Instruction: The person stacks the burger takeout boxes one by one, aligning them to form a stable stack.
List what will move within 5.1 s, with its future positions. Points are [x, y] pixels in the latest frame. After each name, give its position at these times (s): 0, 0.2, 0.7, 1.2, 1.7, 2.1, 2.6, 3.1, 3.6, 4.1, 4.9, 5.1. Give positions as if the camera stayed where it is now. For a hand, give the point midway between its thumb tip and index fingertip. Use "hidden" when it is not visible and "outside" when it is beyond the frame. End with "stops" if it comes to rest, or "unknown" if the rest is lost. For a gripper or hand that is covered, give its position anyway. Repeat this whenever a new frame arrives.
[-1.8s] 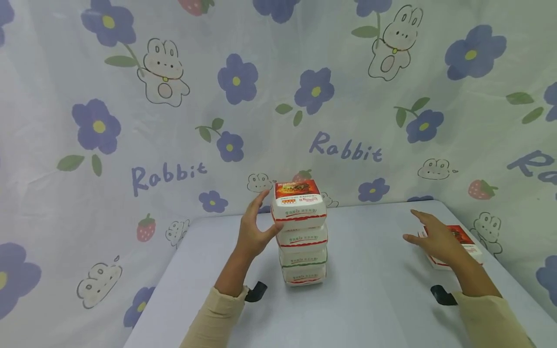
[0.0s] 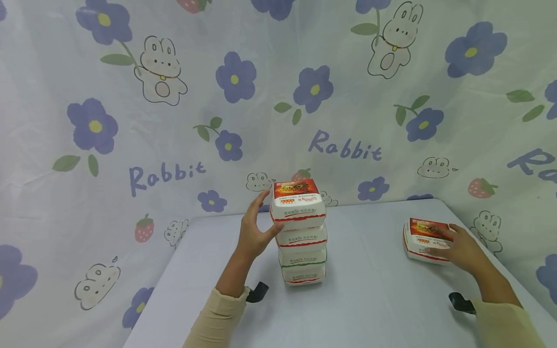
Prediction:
white burger box with red printed lid: [428, 240] [427, 239] [428, 238] [425, 232] [411, 223] [398, 221] [387, 216] [380, 203] [374, 194] [366, 184] [348, 171] [342, 170]
left hand: [266, 207] [267, 207] [267, 206] [268, 204] [267, 203] [266, 204] [267, 203] [267, 201] [268, 201] [269, 201] [270, 197] [270, 196]
right hand: [426, 240] [426, 245] [430, 246] [424, 237] [409, 228] [397, 224] [386, 219] [379, 206] [373, 197] [365, 184] [348, 172] [342, 170]

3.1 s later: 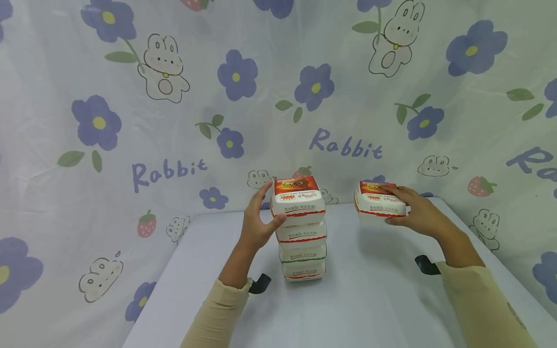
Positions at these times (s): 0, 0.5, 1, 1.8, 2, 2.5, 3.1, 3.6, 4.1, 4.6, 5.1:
white burger box with red printed lid: [379, 200] [373, 190] [365, 180] [347, 166] [342, 164] [326, 163] [311, 166] [303, 168] stops
left hand: [269, 198] [269, 198] [271, 197] [272, 194] [271, 193] [270, 185] [272, 179] [268, 176] stops
right hand: [378, 204] [373, 194] [365, 182] [348, 170] [342, 168] [327, 165] [312, 166] [304, 167] [305, 170] [303, 171] [301, 175]

